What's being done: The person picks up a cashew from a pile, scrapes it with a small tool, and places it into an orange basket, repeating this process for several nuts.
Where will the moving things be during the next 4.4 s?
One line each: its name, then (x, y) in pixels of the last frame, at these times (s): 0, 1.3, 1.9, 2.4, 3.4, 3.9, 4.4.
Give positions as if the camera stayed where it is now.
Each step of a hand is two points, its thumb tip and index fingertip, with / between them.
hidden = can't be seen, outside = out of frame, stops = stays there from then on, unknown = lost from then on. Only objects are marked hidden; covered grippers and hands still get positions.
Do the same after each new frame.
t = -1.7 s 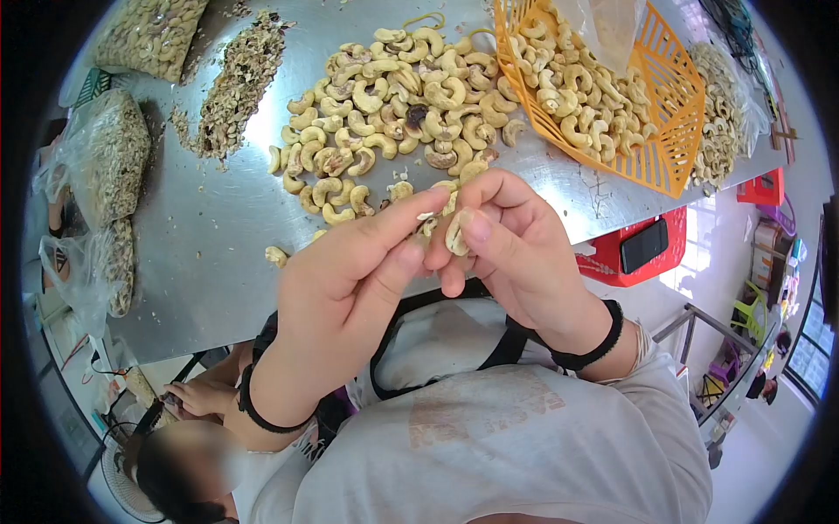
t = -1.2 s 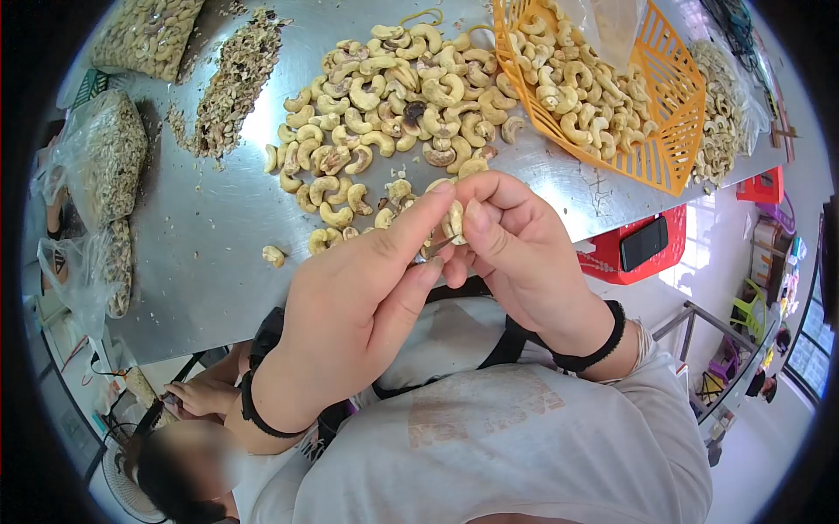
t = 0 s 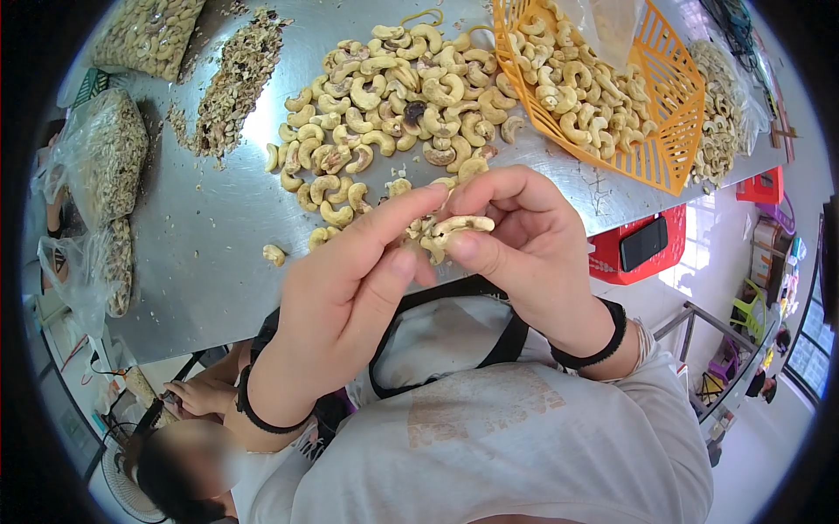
small wooden-handled knife: (406, 241) (423, 256) (408, 242) (426, 250) (403, 245) (400, 232) (331, 193)
cashew with dark spots: (463, 227) (452, 247) (449, 244) (448, 249) (450, 238) (453, 244) hidden
left hand: (397, 250)/(423, 190) (416, 267)/(450, 197) (400, 261)/(420, 200) (400, 264)/(443, 201) (401, 264)/(416, 189) (394, 249)/(419, 198) (325, 206)/(344, 162)
right hand: (459, 246)/(466, 201) (449, 294)/(442, 212) (454, 285)/(436, 215) (444, 290)/(438, 215) (472, 256)/(433, 214) (481, 257)/(432, 223) (615, 176)/(613, 124)

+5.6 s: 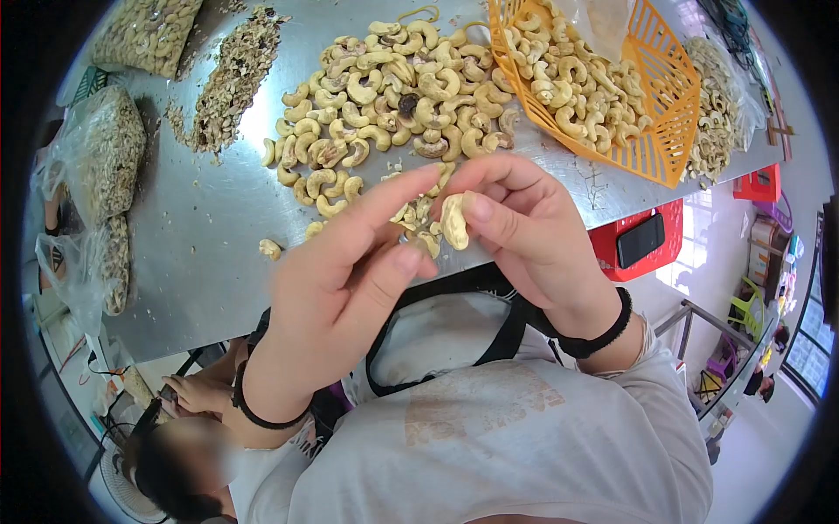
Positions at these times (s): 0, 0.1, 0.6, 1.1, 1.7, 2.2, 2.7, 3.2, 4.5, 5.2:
small wooden-handled knife: (406, 238) (419, 244) (422, 243) (402, 232) (351, 220) (353, 230) (384, 250) (420, 277) (414, 253) (404, 265)
pale split cashew: (454, 221) (452, 228) (449, 217) (461, 273) (463, 202) hidden hidden hidden hidden hidden
cashew with reddish inner skin: hidden hidden hidden hidden (429, 247) (430, 234) (439, 245) (450, 262) (432, 242) (435, 236)
left hand: (407, 247)/(416, 175) (417, 254)/(423, 179) (409, 253)/(421, 184) (402, 245)/(417, 187) (352, 228)/(366, 176) (350, 241)/(367, 190) (381, 261)/(396, 210) (419, 296)/(440, 223) (416, 270)/(424, 208) (402, 283)/(408, 211)
right hand: (473, 202)/(458, 183) (469, 209)/(451, 190) (464, 236)/(450, 188) (454, 216)/(448, 187) (471, 216)/(473, 189) (441, 249)/(438, 221) (432, 265)/(445, 231) (446, 296)/(456, 233) (449, 244)/(444, 216) (447, 257)/(430, 205)

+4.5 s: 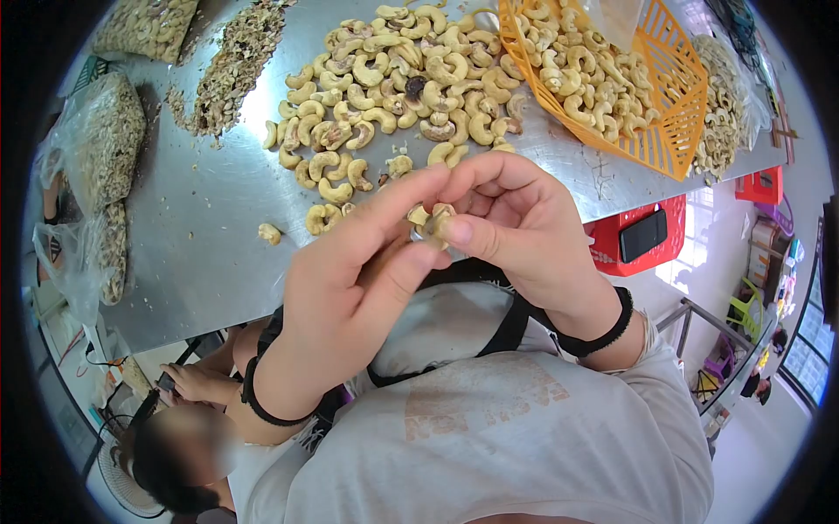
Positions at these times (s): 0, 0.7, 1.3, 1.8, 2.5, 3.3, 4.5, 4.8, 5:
small wooden-handled knife: (419, 236) (410, 247) (424, 234) (413, 239) (405, 236) (396, 232) (404, 229) (385, 225) (366, 228)
cashew with reddish inner skin: (440, 223) (444, 216) (444, 218) (443, 216) (442, 215) (440, 224) (439, 206) (428, 219) (412, 231)
left hand: (421, 253)/(431, 189) (407, 266)/(415, 191) (397, 252)/(426, 200) (407, 263)/(421, 189) (405, 252)/(419, 182) (398, 253)/(415, 186) (401, 244)/(412, 175) (396, 227)/(414, 188) (401, 245)/(403, 212)
right hand: (458, 226)/(452, 198) (456, 239)/(437, 185) (449, 260)/(442, 191) (450, 255)/(438, 185) (456, 258)/(450, 190) (459, 265)/(448, 192) (470, 226)/(446, 186) (465, 216)/(450, 200) (452, 257)/(441, 222)

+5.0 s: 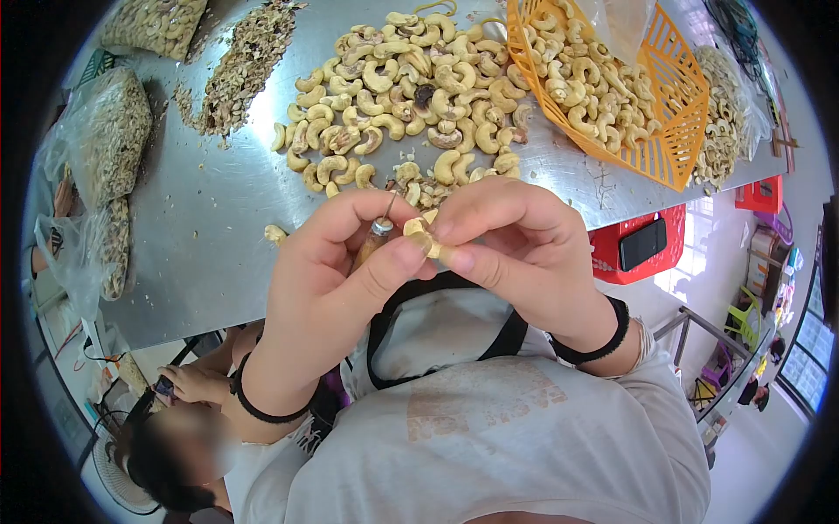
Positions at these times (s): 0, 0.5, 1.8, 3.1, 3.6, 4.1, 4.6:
small wooden-handled knife: (378, 233) (393, 231) (431, 278) (395, 219) (433, 252) (441, 237) (425, 240)
cashew with reddish inner skin: (423, 237) (444, 231) (462, 256) (463, 212) (465, 220) (464, 220) (457, 220)
left hand: (412, 251)/(414, 218) (394, 253)/(410, 191) (420, 293)/(455, 219) (395, 239)/(406, 170) (425, 275)/(435, 184) (421, 252)/(448, 190) (421, 258)/(429, 179)
right hand: (461, 263)/(452, 229) (470, 242)/(455, 209) (458, 288)/(449, 223) (472, 237)/(450, 191) (484, 248)/(448, 191) (477, 251)/(452, 193) (493, 229)/(441, 198)

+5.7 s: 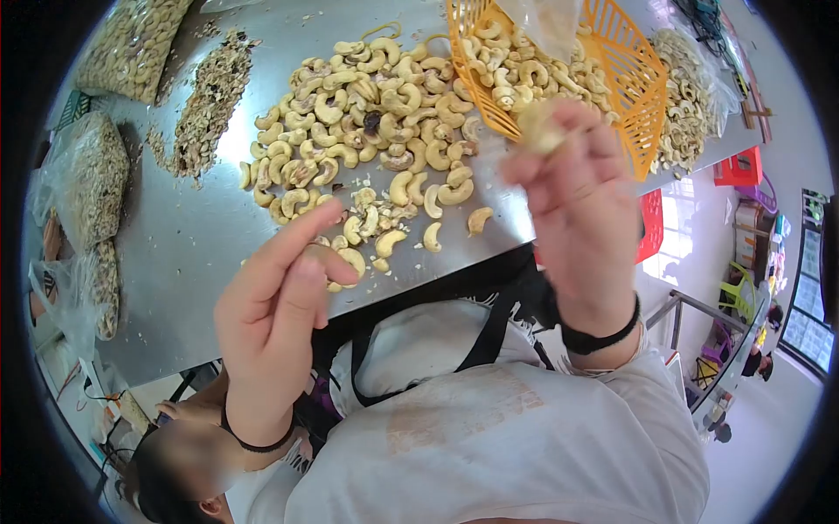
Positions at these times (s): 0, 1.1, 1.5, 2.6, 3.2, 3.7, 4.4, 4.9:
small wooden-handled knife: (312, 252) (310, 239) (308, 247) hidden hidden hidden (364, 267) (413, 282)
pale split cashew: (433, 200) (432, 206) (440, 197) (466, 183) hidden hidden hidden hidden
wrinkled golden cashew: (480, 220) (480, 220) (480, 220) (480, 220) (480, 220) (480, 220) (466, 230) (447, 255)
left hand: (314, 259)/(326, 210) (306, 254)/(317, 209) (303, 257)/(317, 211) (303, 273)/(319, 227) (287, 270)/(304, 223) (290, 268)/(303, 219) (363, 279)/(379, 232) (414, 301)/(421, 231)
right hand: (570, 145)/(547, 99) (440, 222)/(435, 194) (448, 209)/(440, 185) (461, 204)/(470, 181) (693, 141)/(691, 132) (575, 192)/(582, 180) (478, 251)/(458, 213) (463, 280)/(429, 234)

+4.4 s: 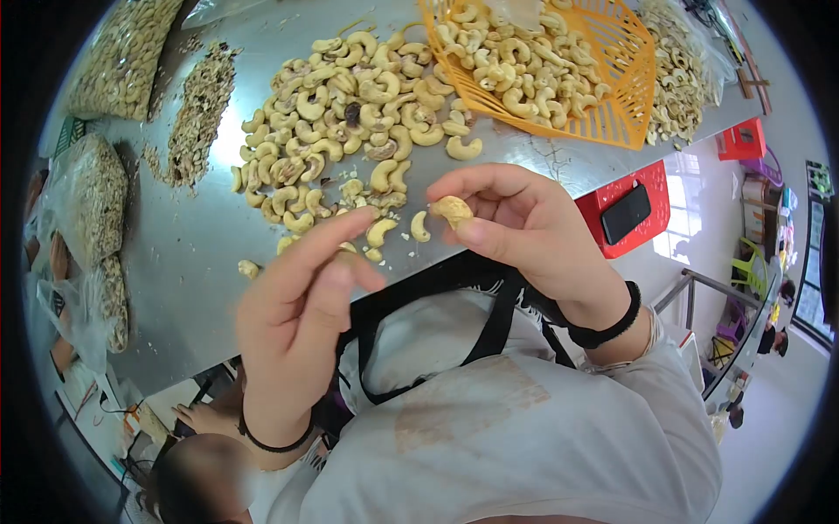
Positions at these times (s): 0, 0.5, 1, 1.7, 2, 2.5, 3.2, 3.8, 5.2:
small wooden-handled knife: (343, 254) (394, 267) (355, 256) (338, 260) (369, 269) (340, 270) (334, 269) (280, 263) (351, 274)
wrinkled golden cashew: (452, 212) (424, 240) (403, 248) (401, 255) (400, 250) (391, 279) (397, 264) hidden hidden
plump cashew with brown patch: (463, 149) (463, 149) (463, 149) (463, 149) (463, 149) (463, 149) (463, 149) (463, 149) (387, 239)
left hand: (342, 266)/(357, 219) (396, 285)/(398, 214) (371, 266)/(375, 220) (352, 273)/(353, 220) (371, 278)/(384, 214) (368, 284)/(380, 254) (351, 279)/(366, 246) (292, 267)/(311, 236) (359, 287)/(349, 206)
right hand: (460, 230)/(438, 193) (441, 260)/(406, 216) (426, 275)/(392, 223) (416, 285)/(407, 241) (416, 276)/(407, 239) (413, 283)/(400, 265) (423, 276)/(407, 244) (460, 183)/(468, 140) (388, 237)/(365, 229)

